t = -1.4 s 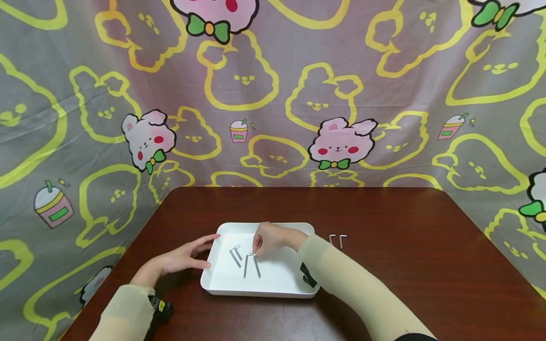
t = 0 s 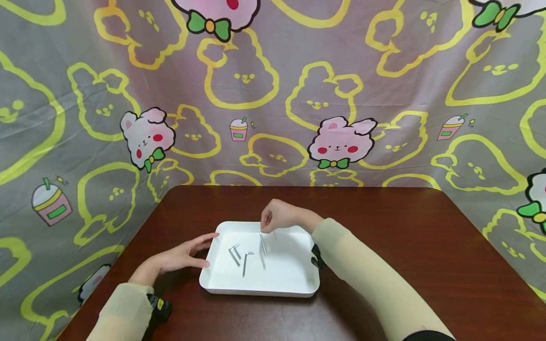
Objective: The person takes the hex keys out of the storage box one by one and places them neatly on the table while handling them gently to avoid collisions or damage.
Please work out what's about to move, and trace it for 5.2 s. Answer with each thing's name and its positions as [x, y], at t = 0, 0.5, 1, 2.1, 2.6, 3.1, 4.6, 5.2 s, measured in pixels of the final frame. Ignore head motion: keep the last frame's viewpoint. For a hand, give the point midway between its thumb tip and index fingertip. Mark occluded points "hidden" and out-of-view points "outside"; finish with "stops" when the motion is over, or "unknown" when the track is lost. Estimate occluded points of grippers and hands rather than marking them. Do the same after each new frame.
silver hex key: [264, 244] [266, 239] [270, 236] [297, 224] [310, 223] [316, 223] [347, 233] [351, 235]
right hand: [262, 233] [265, 229] [269, 227] [298, 215] [311, 213] [317, 213] [349, 224] [353, 227]

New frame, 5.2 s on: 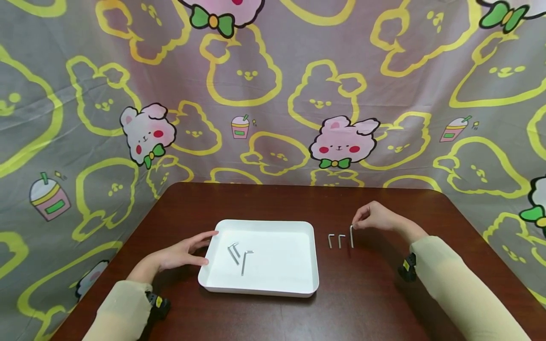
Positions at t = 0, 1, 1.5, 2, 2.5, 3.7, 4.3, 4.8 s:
right hand: [354, 228] [354, 236] [353, 237] [352, 238] [351, 238] [336, 213] [304, 214] [279, 217]

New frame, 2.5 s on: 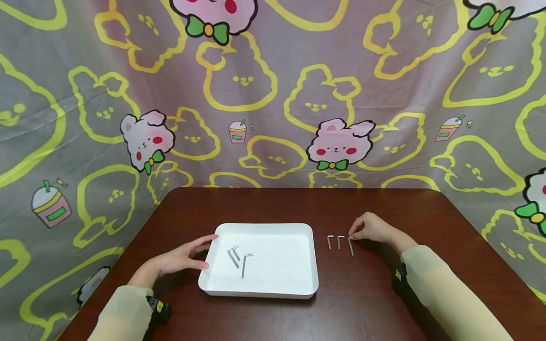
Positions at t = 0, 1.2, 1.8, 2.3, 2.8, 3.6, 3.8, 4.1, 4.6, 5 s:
right hand: [349, 238] [334, 214] [302, 216] [276, 219] [262, 222] [251, 232] [248, 236] [245, 247] [246, 256] [247, 257]

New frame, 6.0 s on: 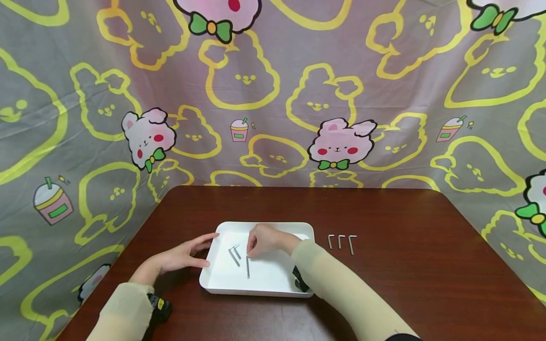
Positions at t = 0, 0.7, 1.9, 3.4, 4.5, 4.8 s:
long silver hex key: [248, 266] [249, 266] [259, 246] [297, 234] [337, 228] [349, 230]
right hand: [249, 256] [248, 255] [258, 236] [294, 222] [337, 217] [349, 220]

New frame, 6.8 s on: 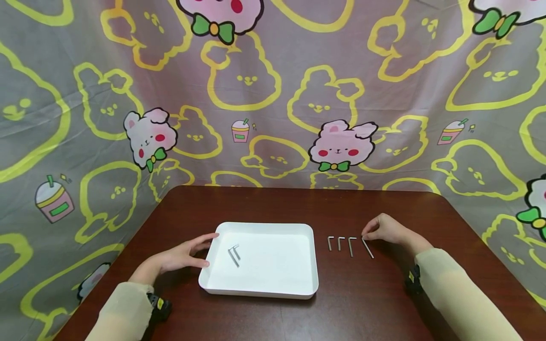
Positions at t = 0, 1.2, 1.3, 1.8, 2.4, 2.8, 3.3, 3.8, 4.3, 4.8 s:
right hand: [363, 239] [362, 240] [362, 239] [361, 235] [343, 217] [332, 211] [315, 210] [299, 210] [282, 216] [268, 224]

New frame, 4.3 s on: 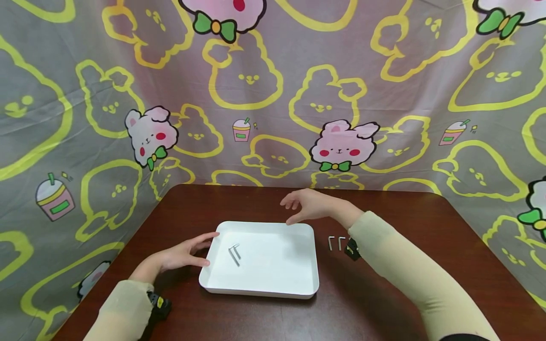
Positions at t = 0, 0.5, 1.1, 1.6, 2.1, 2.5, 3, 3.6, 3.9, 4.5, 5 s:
right hand: [283, 216] [269, 224] [255, 230] [245, 234] [239, 241] [239, 246] [239, 249] [238, 250] stops

